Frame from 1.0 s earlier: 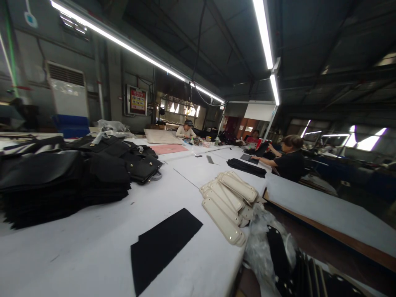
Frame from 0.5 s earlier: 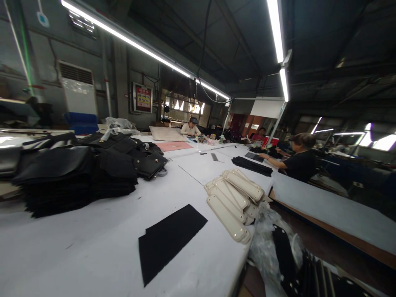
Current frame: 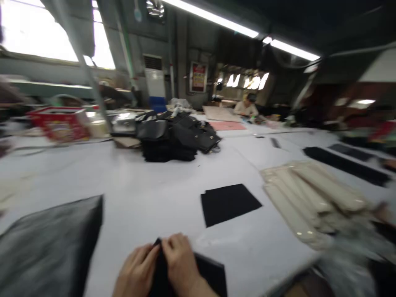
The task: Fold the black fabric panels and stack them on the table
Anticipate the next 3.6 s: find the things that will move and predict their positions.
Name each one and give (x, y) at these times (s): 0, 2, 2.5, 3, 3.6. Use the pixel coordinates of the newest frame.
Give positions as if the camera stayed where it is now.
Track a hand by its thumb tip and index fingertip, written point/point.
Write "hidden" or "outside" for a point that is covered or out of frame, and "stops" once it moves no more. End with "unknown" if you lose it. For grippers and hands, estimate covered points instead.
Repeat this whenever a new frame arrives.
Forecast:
black fabric panel: (186, 279) hidden hidden (185, 256) (172, 295)

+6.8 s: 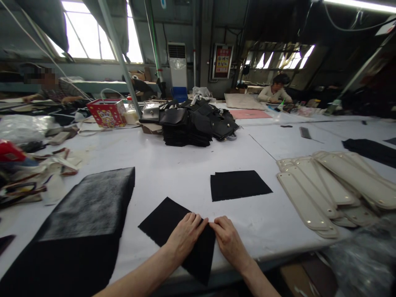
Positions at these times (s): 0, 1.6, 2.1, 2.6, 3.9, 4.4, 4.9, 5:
black fabric panel: (181, 238) hidden (223, 217) (236, 189) stops
black fabric panel: (62, 266) hidden hidden hidden (51, 278) (41, 282) (51, 286) (53, 287)

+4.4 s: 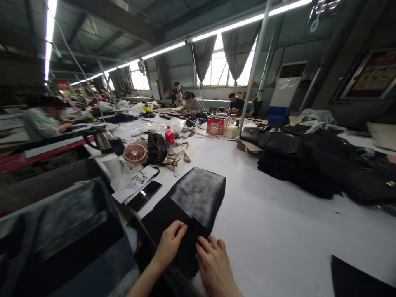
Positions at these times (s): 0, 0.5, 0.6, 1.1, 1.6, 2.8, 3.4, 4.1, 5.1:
black fabric panel: (174, 235) (194, 259) (201, 266) outside (260, 296) (254, 288) (254, 287) outside outside
right hand: (200, 254)/(194, 246) (215, 242)/(208, 241) (243, 240)/(228, 245) (277, 267)/(277, 272) (274, 262)/(268, 254) (271, 266)/(262, 251) (268, 255)/(260, 242) (292, 296)/(278, 273) outside

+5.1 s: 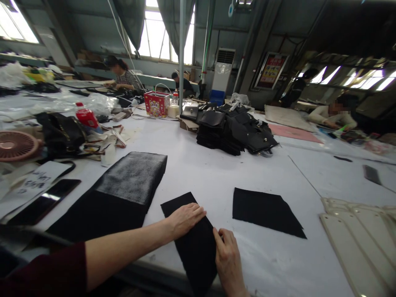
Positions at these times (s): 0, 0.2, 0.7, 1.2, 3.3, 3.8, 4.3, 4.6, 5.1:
black fabric panel: (195, 239) (195, 241) (193, 239) (192, 239) (267, 212) stops
black fabric panel: (98, 218) (98, 218) (98, 218) (98, 218) (98, 219) (98, 221) (67, 231) (180, 230) (188, 233)
left hand: (197, 220)/(208, 215) (198, 225)/(212, 220) (205, 234)/(217, 230) (210, 243)/(223, 237) (139, 214)/(134, 208) (112, 211)/(115, 215) (76, 209)/(85, 207) (186, 238)/(191, 230) (185, 217)/(188, 215)
right hand: (221, 242)/(213, 229) (224, 246)/(215, 232) (228, 251)/(219, 239) (234, 260)/(224, 249) unknown

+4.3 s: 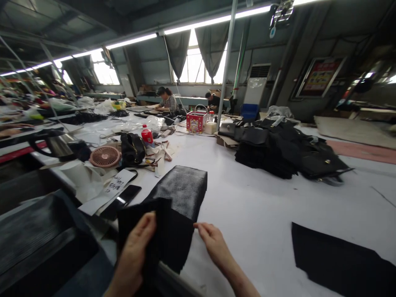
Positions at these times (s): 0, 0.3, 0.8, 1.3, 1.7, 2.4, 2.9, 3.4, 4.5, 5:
black fabric panel: (147, 239) (240, 268) (244, 270) (233, 261) (232, 257) (231, 256) (235, 263) (237, 274) (250, 292) (252, 293)
left hand: (158, 222)/(159, 220) (244, 278)/(250, 270) (237, 248)/(239, 247) (232, 235)/(238, 227) (232, 233)/(237, 227) (231, 233)/(236, 229) (230, 228)/(237, 225) (228, 239)/(237, 228) (242, 258)/(261, 258) (249, 270)/(270, 272)
right hand: (201, 225)/(193, 229) (247, 234)/(241, 245) (245, 235)/(241, 229) (244, 243)/(236, 229) (244, 243)/(235, 229) (243, 244)/(235, 229) (239, 237)/(232, 228) (254, 256)/(242, 240) outside/(278, 295) outside

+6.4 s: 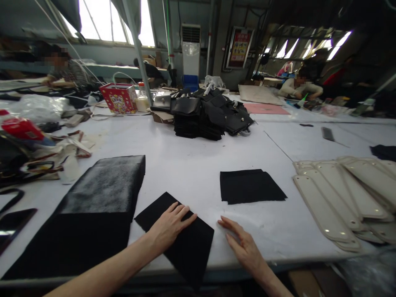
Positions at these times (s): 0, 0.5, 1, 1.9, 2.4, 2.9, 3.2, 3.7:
black fabric panel: (179, 238) (192, 224) (254, 203) (240, 189) stops
black fabric panel: (71, 245) hidden hidden (71, 248) (82, 243) (136, 237) (168, 234) (182, 226)
left hand: (178, 227)/(198, 215) (177, 211)/(178, 210) (235, 193)/(235, 193) (110, 224)/(106, 226) (50, 229)/(64, 232) unknown
right hand: (229, 235)/(221, 218) (208, 225)/(210, 225) (267, 195)/(261, 195) unknown

